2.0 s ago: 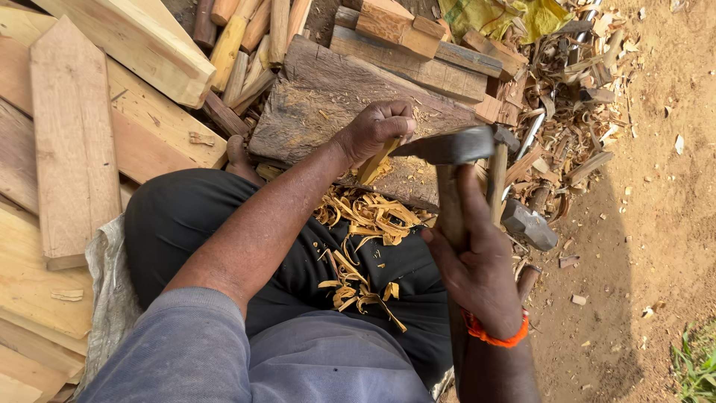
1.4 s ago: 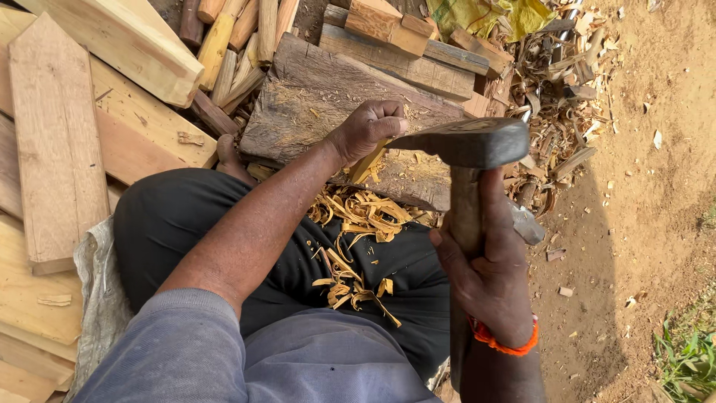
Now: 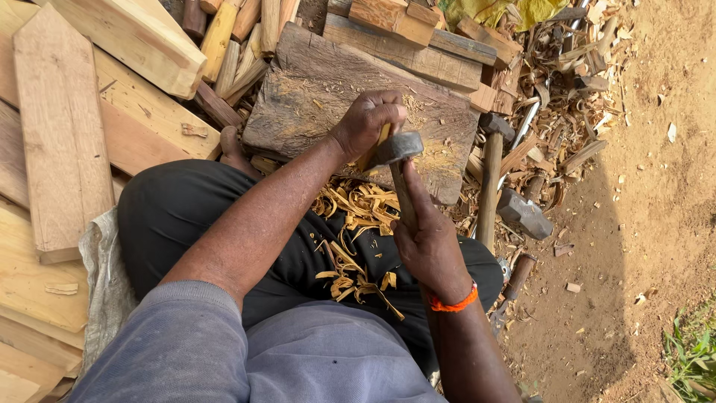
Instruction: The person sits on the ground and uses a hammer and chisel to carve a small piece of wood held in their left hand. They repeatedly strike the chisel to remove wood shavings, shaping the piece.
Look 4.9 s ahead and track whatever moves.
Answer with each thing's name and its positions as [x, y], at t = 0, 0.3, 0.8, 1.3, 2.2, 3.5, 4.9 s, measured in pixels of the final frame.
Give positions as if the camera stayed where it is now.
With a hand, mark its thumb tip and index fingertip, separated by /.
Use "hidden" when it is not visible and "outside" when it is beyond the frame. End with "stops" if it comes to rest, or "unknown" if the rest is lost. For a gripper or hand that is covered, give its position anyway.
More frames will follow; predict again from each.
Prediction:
steel adze with wooden handle: [399, 177] [439, 194] [463, 200] [437, 200] [449, 191] [476, 201] [406, 181]
left hand: [404, 115]/[392, 124] [401, 113]/[393, 124] [400, 97]/[391, 115] [400, 104]/[389, 117] [402, 91]/[389, 95] [407, 110]/[392, 128] [412, 99]/[396, 118]
right hand: [399, 225]/[416, 158] [424, 240]/[460, 183] [440, 241]/[489, 180] [421, 240]/[453, 174] [429, 225]/[465, 173] [448, 238]/[504, 178] [403, 223]/[425, 163]

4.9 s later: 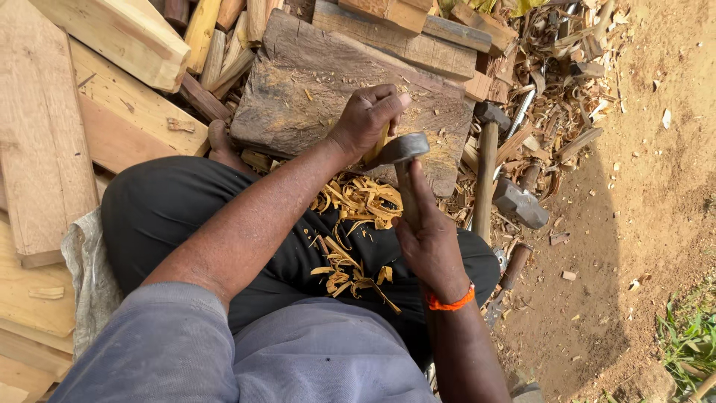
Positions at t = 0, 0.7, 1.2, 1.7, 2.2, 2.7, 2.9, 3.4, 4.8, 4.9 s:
steel adze with wooden handle: [404, 177] [448, 194] [450, 187] [421, 183] [482, 186] [444, 168] [443, 174] [489, 184] [440, 182] [462, 202]
left hand: [409, 94]/[393, 114] [388, 92]/[383, 119] [388, 93]/[382, 121] [397, 94]/[390, 113] [404, 106]/[398, 129] [404, 107]/[392, 126] [402, 107]/[394, 128] [397, 105]/[390, 127] [395, 99]/[389, 120] [392, 94]/[387, 117]
right hand: [402, 220]/[423, 159] [430, 243]/[465, 178] [433, 237]/[468, 174] [407, 235]/[437, 178] [447, 239]/[504, 169] [423, 227]/[468, 159] [423, 233]/[465, 162] [449, 235]/[517, 164] [421, 237]/[463, 171] [430, 246]/[486, 182]

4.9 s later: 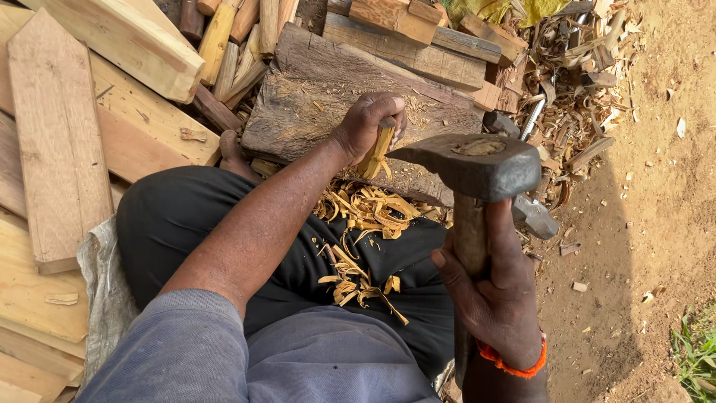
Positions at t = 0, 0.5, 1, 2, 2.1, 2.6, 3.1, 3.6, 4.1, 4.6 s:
steel adze with wooden handle: [470, 213] [453, 198] [422, 187] [423, 189] [436, 195] [432, 196] [408, 191] [426, 193] [442, 186] [413, 181]
left hand: [399, 103]/[394, 126] [410, 95]/[398, 132] [405, 95]/[393, 130] [396, 89]/[384, 123] [392, 84]/[385, 120] [387, 83]/[380, 119] [387, 80]/[379, 115] [387, 77]/[386, 116] [408, 102]/[393, 134] [411, 105]/[395, 134]
right hand: [437, 256]/[494, 194] [432, 248]/[475, 186] [413, 235]/[444, 166] [412, 244]/[438, 183] [423, 243]/[455, 184] [422, 243]/[451, 180] [406, 238]/[426, 177] [407, 238]/[442, 181] [426, 242]/[461, 173] [411, 240]/[434, 170]

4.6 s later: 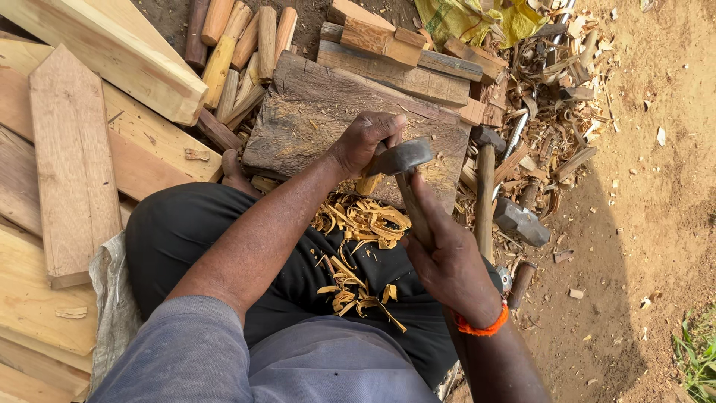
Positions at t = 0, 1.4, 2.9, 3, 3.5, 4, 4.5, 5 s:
steel adze with wooden handle: [405, 187] [397, 196] [403, 198] [395, 195] [400, 197] [415, 195] [444, 193] [462, 195]
small yellow wooden peg: [369, 174] [366, 174] [369, 160] [367, 162] [367, 160] [373, 150] [373, 163] [375, 170]
left hand: [401, 119]/[388, 147] [395, 123]/[381, 149] [380, 103]/[372, 134] [383, 101]/[375, 132] [377, 97]/[371, 126] [365, 85]/[376, 125] [386, 100]/[381, 141] [399, 113]/[387, 149]
right hand: [407, 243]/[424, 175] [399, 246]/[409, 182] [402, 241]/[415, 182] [397, 238]/[407, 178] [399, 236]/[414, 176] [406, 241]/[426, 187] [428, 249]/[464, 182] [437, 242]/[481, 175]

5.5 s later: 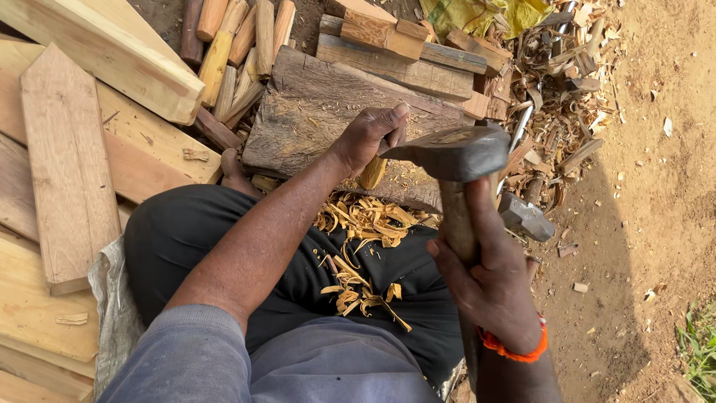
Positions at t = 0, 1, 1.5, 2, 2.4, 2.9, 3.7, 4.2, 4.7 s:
steel adze with wooden handle: [454, 198] [402, 192] [399, 193] [400, 202] [397, 198] [403, 197] [407, 197] [434, 199] [430, 197]
small yellow wooden peg: [375, 167] [374, 162] [369, 159] [370, 165] [368, 158] [370, 160] [377, 160] [366, 159] [366, 150]
left hand: [405, 108]/[391, 145] [394, 102]/[382, 136] [392, 101]/[380, 134] [390, 99]/[379, 133] [383, 95]/[373, 129] [377, 88]/[378, 128] [383, 95]/[377, 131] [351, 76]/[369, 119] [348, 77]/[368, 114]
right hand: [435, 248]/[474, 178] [404, 242]/[423, 179] [402, 238]/[422, 174] [395, 242]/[413, 179] [397, 246]/[416, 182] [396, 241]/[414, 180] [406, 243]/[422, 180] [415, 239]/[447, 186] [412, 242]/[445, 187]

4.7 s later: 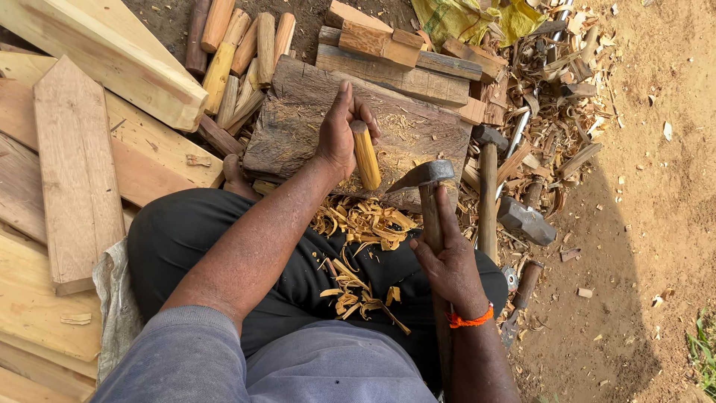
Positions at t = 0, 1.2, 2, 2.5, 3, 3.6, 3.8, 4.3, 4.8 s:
steel adze with wooden handle: [428, 199] [405, 198] [417, 188] [405, 196] [409, 195] [428, 208] [416, 196] [413, 195] [407, 198]
small yellow wooden peg: [365, 154] [373, 167] [370, 178] [369, 174] [373, 172] [364, 160] [368, 172] stops
left hand: [344, 84]/[365, 119] [395, 116]/[384, 144] [402, 127]/[386, 152] [404, 128]/[388, 152] [401, 130]/[384, 150] [359, 85]/[372, 129] [381, 107]/[378, 147] [390, 115]/[379, 156] [382, 109]/[374, 150]
right hand: [412, 245]/[443, 189] [409, 243]/[423, 183] [407, 240]/[433, 172] [400, 244]/[423, 178] [399, 246]/[417, 184] [413, 248]/[440, 193] [407, 244]/[429, 184] [407, 246]/[433, 177] [400, 247]/[427, 181]

